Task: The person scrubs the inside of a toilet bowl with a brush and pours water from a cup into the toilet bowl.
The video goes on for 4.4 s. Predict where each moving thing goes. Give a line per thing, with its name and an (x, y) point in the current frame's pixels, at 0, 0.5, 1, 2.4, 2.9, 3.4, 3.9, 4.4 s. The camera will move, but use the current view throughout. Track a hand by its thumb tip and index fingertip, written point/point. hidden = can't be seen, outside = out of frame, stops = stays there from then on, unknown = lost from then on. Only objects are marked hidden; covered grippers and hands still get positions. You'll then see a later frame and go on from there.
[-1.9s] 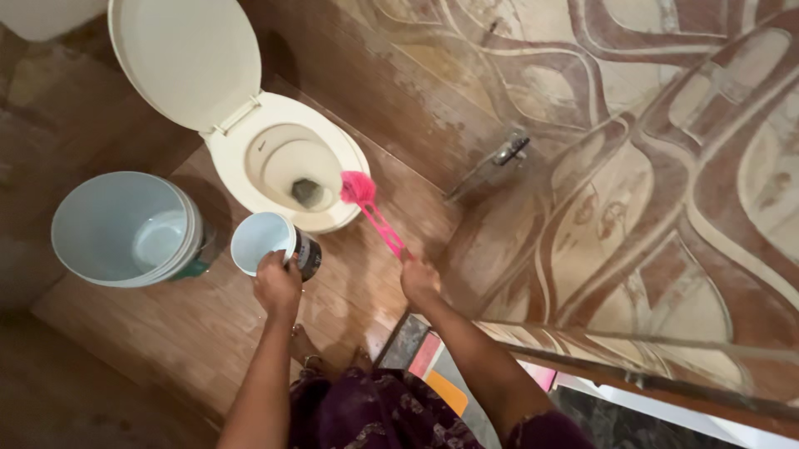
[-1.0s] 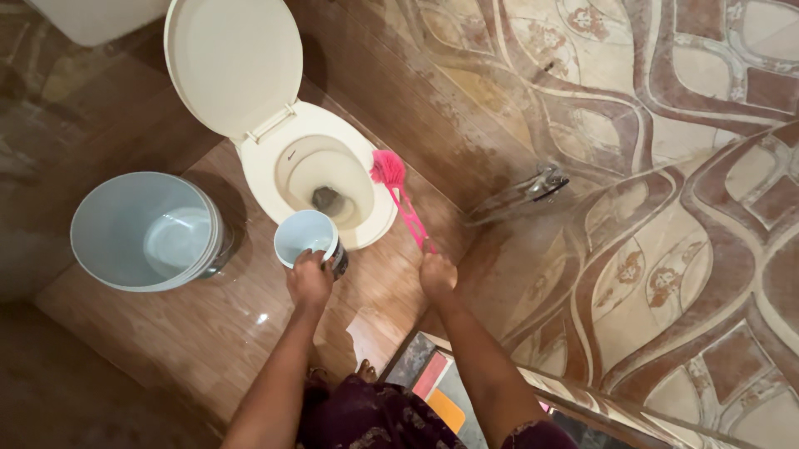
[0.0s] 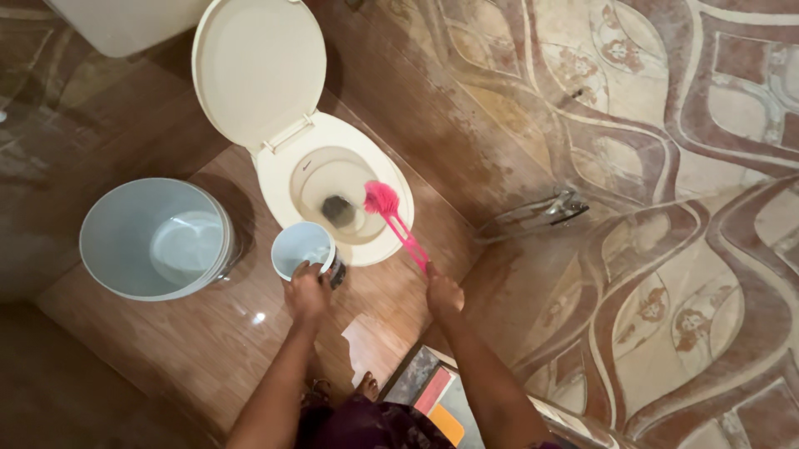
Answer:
pink toilet brush: (396, 223) (394, 217) (394, 202) (344, 157) (319, 151) (326, 94) (284, 87) (319, 88)
small plastic cup with dark label: (307, 253) (312, 252) (303, 249) (276, 245) (264, 240) (257, 227) stops
left hand: (328, 272)/(321, 264) (334, 272)/(329, 267) (323, 265)/(317, 261) (301, 258)/(294, 254) (288, 250)/(280, 246) (284, 240)/(275, 236) stops
right hand: (436, 281)/(430, 263) (438, 280)/(431, 263) (438, 266)/(431, 245) (375, 218)/(369, 195) (342, 217)/(333, 196) (330, 165)/(329, 151) (313, 187)/(312, 145) (317, 146)/(320, 138)

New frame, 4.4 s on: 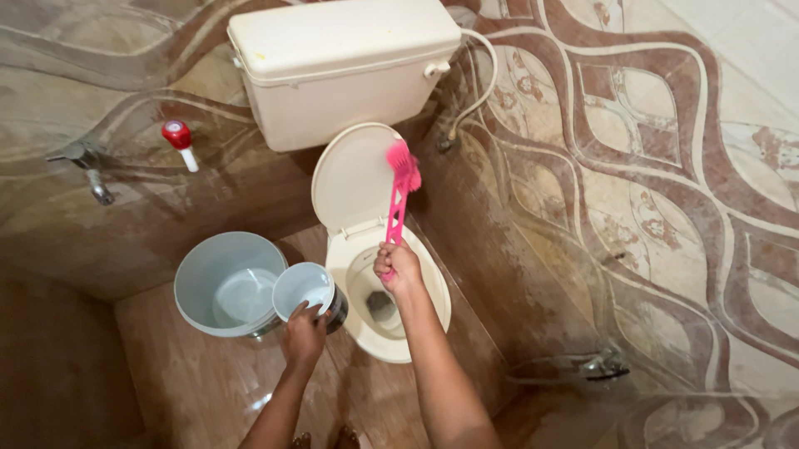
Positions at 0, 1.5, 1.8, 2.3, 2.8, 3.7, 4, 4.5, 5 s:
pink toilet brush: (398, 203) (342, 228) (337, 236) (343, 263) (391, 253) (384, 260) (378, 257) (393, 202) (397, 210)
small plastic cup with dark label: (307, 294) (299, 296) (296, 301) (296, 306) (295, 307) (296, 314) (307, 308) (321, 305) (309, 310)
left hand: (326, 316)/(320, 306) (318, 317)/(312, 310) (314, 320)/(311, 313) (316, 327)/(312, 320) (316, 327)/(312, 323) (316, 336)/(311, 329) (328, 332)/(323, 322) (340, 329)/(336, 322) (330, 333)/(324, 326)
right hand: (382, 245)/(386, 239) (358, 303)/(354, 275) (355, 310)/(352, 285) (361, 324)/(357, 297) (407, 306)/(407, 288) (403, 305)/(405, 300) (386, 306)/(382, 287) (390, 267)/(391, 247) (389, 267)/(388, 254)

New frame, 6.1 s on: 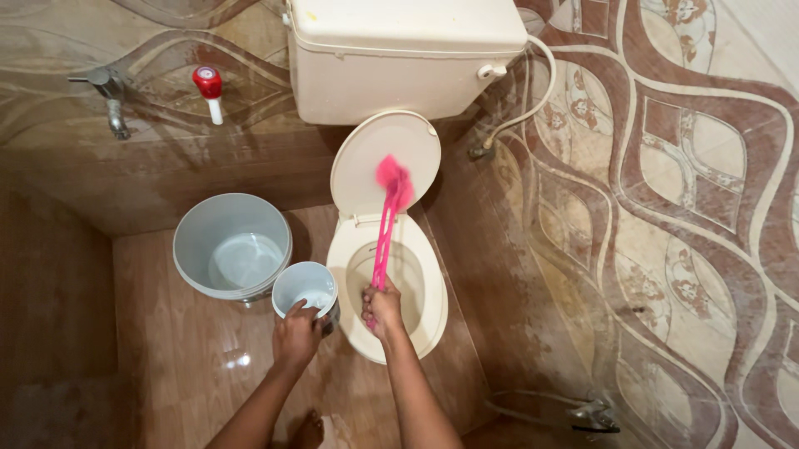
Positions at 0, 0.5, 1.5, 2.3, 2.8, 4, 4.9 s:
pink toilet brush: (387, 228) (369, 212) (347, 239) (412, 220) (414, 215) (383, 210) (351, 235)
right hand: (367, 291)/(369, 278) (353, 289)/(354, 268) (345, 313)/(353, 285) (392, 265)/(398, 258) (390, 263)/(394, 255) (362, 267)/(365, 257) (332, 307)/(333, 292)

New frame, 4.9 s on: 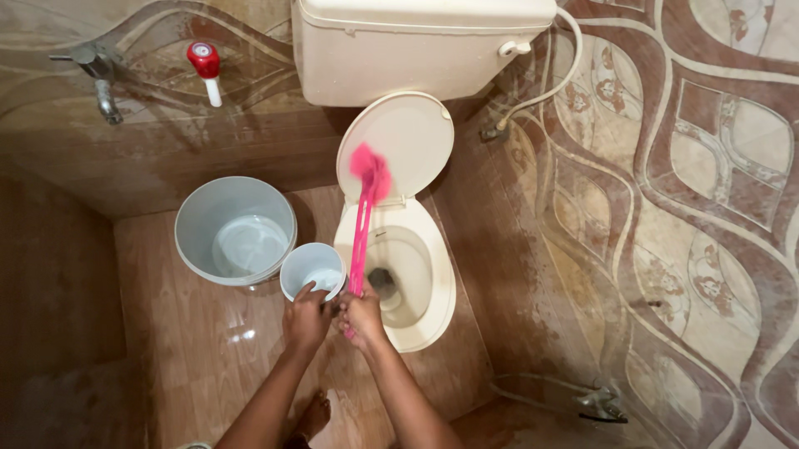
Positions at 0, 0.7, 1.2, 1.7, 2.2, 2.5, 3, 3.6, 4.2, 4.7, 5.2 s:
pink toilet brush: (363, 223) (364, 241) (402, 238) (418, 222) (402, 248) (387, 246) (379, 264) (363, 290) (373, 293) (369, 293) (358, 242)
small plastic cup with dark label: (313, 274) (319, 283) (319, 285) (323, 290) (297, 285) (306, 293) (305, 293) (294, 298) (292, 308) (294, 311) (281, 314)
left hand: (330, 302)/(329, 290) (335, 311)/(334, 302) (334, 314)/(334, 306) (338, 320)/(340, 310) (317, 313)/(314, 309) (323, 319)/(325, 313) (321, 321)/(322, 313) (311, 324)/(308, 316) (311, 332)/(309, 326) (311, 335)/(308, 328) (297, 338)/(294, 330)
right hand: (343, 297)/(344, 282) (354, 298)/(357, 286) (393, 283)/(393, 275) (399, 269)/(401, 262) (408, 309)/(411, 290) (404, 307)/(405, 293) (401, 327)/(402, 314) (387, 357)/(391, 342) (398, 358)/(401, 345) (397, 365)/(398, 342) (395, 295)/(390, 274)

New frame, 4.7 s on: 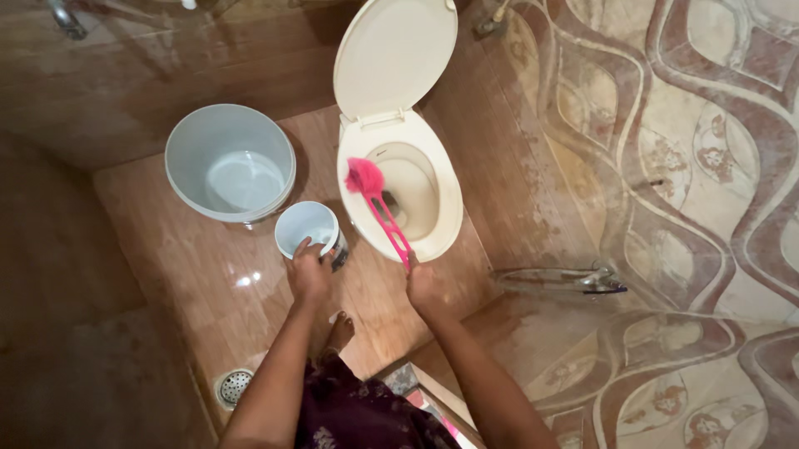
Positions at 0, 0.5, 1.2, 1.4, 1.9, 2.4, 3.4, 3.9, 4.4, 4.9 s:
pink toilet brush: (380, 208) (360, 159) (355, 149) (356, 148) (354, 147) (356, 173) (356, 228) (364, 248) (373, 280) (383, 296)
small plastic cup with dark label: (310, 233) (296, 238) (302, 221) (302, 221) (301, 224) (300, 231) (274, 265) (291, 297) (318, 310) (314, 321)
left hand: (330, 253)/(326, 247) (316, 259)/(311, 252) (322, 245)/(318, 237) (324, 242)/(318, 236) (320, 249)/(321, 243) (323, 250)/(319, 243) (303, 284)/(296, 276) (318, 316)/(313, 309) (337, 335)/(336, 329) (330, 351)/(329, 347)
right hand: (416, 271)/(414, 251) (404, 208)/(396, 189) (387, 204)/(387, 183) (387, 205)/(385, 183) (387, 204)/(386, 185) (401, 225)/(394, 201) (388, 283)/(393, 285) (393, 305)/(399, 311) (407, 336)/(414, 335) (418, 357)/(423, 356)

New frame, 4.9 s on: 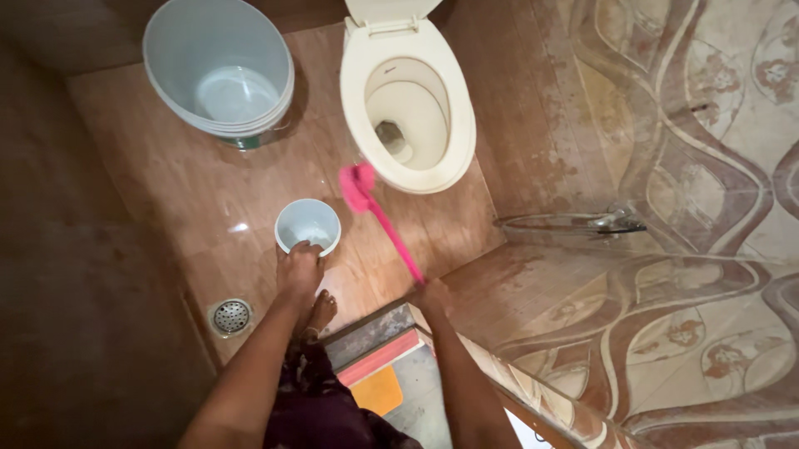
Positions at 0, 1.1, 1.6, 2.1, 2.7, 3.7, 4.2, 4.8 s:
pink toilet brush: (381, 218) (447, 269) (408, 249) (425, 238) (403, 240) (439, 235) (444, 231) (458, 223)
small plastic cup with dark label: (307, 228) (360, 240) (353, 234) (341, 230) (349, 227) (379, 222) (402, 225) (418, 204)
left hand: (323, 260)/(322, 256) (370, 270)/(370, 262) (365, 264)/(362, 255) (356, 260)/(352, 249) (362, 258)/(360, 248) (388, 254)/(385, 244) (409, 253)/(408, 244) (422, 235)/(423, 226)
right hand: (414, 281)/(419, 282) (446, 312)/(448, 312) (385, 279)/(392, 289) (398, 261)/(402, 272) (389, 261)/(394, 270) (413, 265)/(413, 262) (421, 266)/(420, 262) (436, 272)/(448, 263)

